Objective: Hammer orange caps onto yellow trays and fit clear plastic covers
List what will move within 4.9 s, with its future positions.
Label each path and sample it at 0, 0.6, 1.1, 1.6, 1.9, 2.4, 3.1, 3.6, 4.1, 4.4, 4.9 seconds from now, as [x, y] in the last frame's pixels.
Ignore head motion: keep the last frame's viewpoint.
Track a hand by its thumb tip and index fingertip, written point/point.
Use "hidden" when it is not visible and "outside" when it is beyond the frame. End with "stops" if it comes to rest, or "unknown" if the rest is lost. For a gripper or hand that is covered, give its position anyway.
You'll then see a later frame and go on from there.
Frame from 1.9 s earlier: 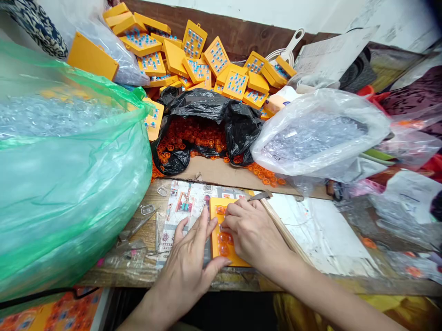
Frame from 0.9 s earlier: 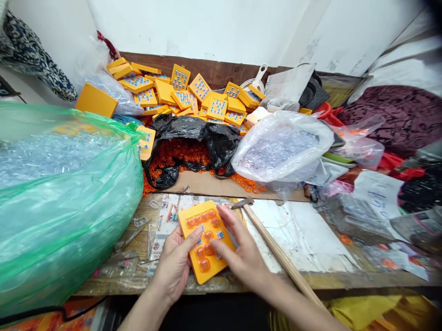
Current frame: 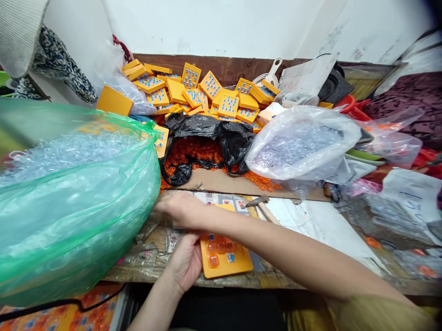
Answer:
yellow plastic tray: [225, 246] [223, 239] [222, 237] [225, 240] [225, 241] [225, 240] [224, 240] [224, 243] stops
left hand: [211, 227]/[209, 207] [215, 230]/[213, 208] [216, 232]/[209, 208] [209, 225]/[208, 212] [211, 224]/[209, 211] [229, 233]/[214, 208] [227, 240]/[207, 209] [230, 245]/[216, 217] [230, 237]/[216, 210] stops
right hand: [169, 214]/[159, 214] [220, 239]/[211, 243] [226, 233]/[217, 243] [263, 159]/[261, 156] [267, 157]/[267, 155] [249, 239]/[236, 234] [241, 241]/[246, 229] [247, 244]/[240, 222] [326, 215]/[332, 211] [373, 240]/[364, 233] [291, 200]/[283, 187]

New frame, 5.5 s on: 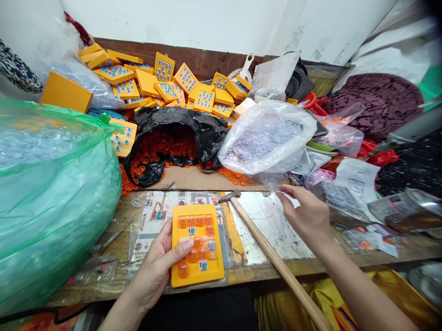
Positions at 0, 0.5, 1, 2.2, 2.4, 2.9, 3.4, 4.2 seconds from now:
yellow plastic tray: [196, 244] [207, 251] [210, 253] [199, 240] [194, 238] [196, 239] [195, 238] hidden
clear plastic cover: [278, 196] [207, 241] [212, 247] [198, 239] [194, 238] [196, 239] [196, 241] hidden
left hand: [194, 236]/[191, 211] [202, 239]/[200, 218] [209, 242]/[196, 220] [212, 267]/[180, 216] [208, 266]/[178, 217] [211, 271]/[176, 213] [208, 267]/[176, 220] unknown
right hand: [279, 193]/[274, 189] [215, 241]/[206, 238] [218, 233]/[229, 224] [225, 265]/[224, 254] [221, 265]/[221, 253] [220, 265]/[220, 257] [214, 262]/[215, 228] outside

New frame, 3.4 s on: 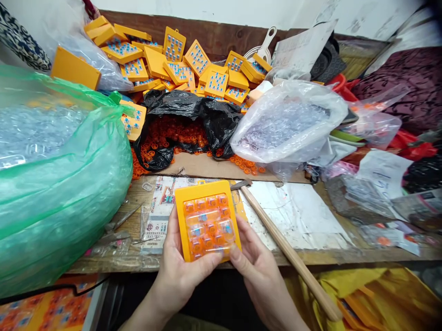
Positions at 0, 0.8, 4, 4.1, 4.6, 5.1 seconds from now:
yellow plastic tray: [207, 222] outside hidden hidden hidden hidden
yellow plastic tray: [216, 82] [216, 82] [216, 82] [216, 82] [214, 78] [202, 41]
right hand: [227, 246]/[227, 215] outside [250, 126]/[250, 126] [241, 114]/[242, 114] [211, 78]/[218, 75] [196, 60]/[217, 29]

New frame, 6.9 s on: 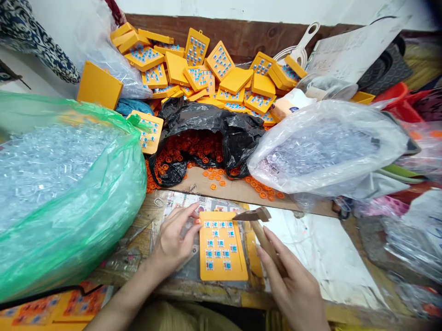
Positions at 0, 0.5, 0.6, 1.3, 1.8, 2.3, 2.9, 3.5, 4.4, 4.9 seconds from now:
wooden-handled hammer: [267, 246] [237, 247] [251, 244] [264, 249] [254, 248] [279, 245] [255, 250] [284, 248] [274, 252] [282, 260]
small orange cap: [198, 222] [207, 223] stops
small orange cap: hidden hidden hidden [215, 210] [217, 224] stops
small orange cap: hidden hidden hidden hidden hidden hidden hidden hidden [229, 225] [245, 232]
left hand: [197, 222]/[200, 204] [206, 227]/[205, 201] [209, 220]/[207, 199] [214, 208]/[223, 196] [216, 222]/[217, 198] unknown
right hand: [259, 252]/[258, 229] [243, 252]/[230, 226] [248, 246]/[243, 222] [257, 252]/[256, 227] [255, 253]/[248, 228] [271, 246]/[272, 226] [264, 256]/[254, 230] [276, 250]/[278, 230] [274, 264]/[270, 238] [276, 267]/[276, 244]

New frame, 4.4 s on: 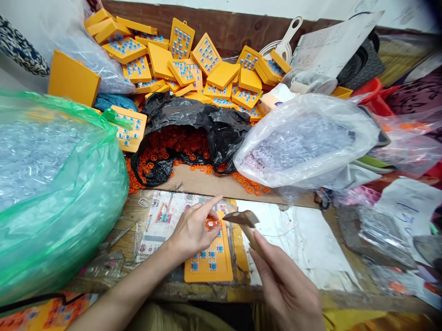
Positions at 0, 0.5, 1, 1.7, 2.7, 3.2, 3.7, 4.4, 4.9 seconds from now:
wooden-handled hammer: [256, 246] [265, 254] [277, 247] [250, 242] [261, 265] [264, 273] [267, 281] [255, 251] [265, 243]
small orange cap: [214, 222] [230, 228] [228, 229] [225, 230] [214, 218] stops
left hand: [217, 224]/[221, 197] [218, 208]/[221, 202] [238, 236]/[243, 238] [222, 234]/[233, 206] [206, 202]/[210, 185] [199, 171]/[203, 173] [196, 176]/[200, 174] [216, 225]/[219, 196] [210, 178]/[214, 178]
right hand: [257, 258]/[252, 233] [259, 261]/[259, 238] [266, 246]/[275, 225] [240, 240]/[245, 220] [257, 275]/[252, 250] unknown

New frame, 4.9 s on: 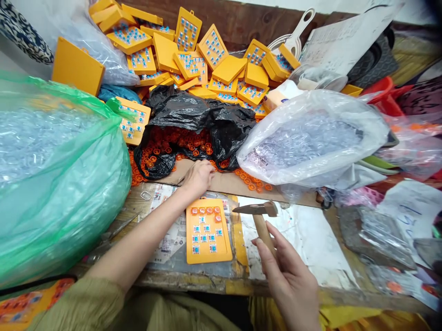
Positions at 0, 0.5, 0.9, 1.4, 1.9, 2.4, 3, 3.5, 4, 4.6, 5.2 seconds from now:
wooden-handled hammer: [266, 239] [252, 252] [236, 253] [269, 251] [250, 257] [225, 260] [226, 271] [238, 266] [224, 268] [269, 252] [259, 252]
small orange cap: hidden hidden hidden hidden [196, 230] [195, 240] stops
left hand: [212, 173]/[216, 173] [209, 229]/[216, 206] [207, 232]/[205, 200] [216, 176]/[222, 177] [199, 225]/[204, 207] [195, 240]/[193, 216] [198, 170]/[202, 168] [197, 196]/[201, 183] [192, 240]/[192, 214] [205, 174]/[210, 176] [206, 182]/[210, 179]
right hand: [258, 245]/[262, 226] [250, 261]/[249, 238] [245, 265]/[233, 238] [260, 255]/[267, 235] [246, 266]/[246, 242] [233, 272]/[220, 244] [238, 283]/[219, 254] [239, 274]/[234, 249] [234, 279]/[220, 252] [258, 254]/[265, 234] [250, 260]/[255, 236]

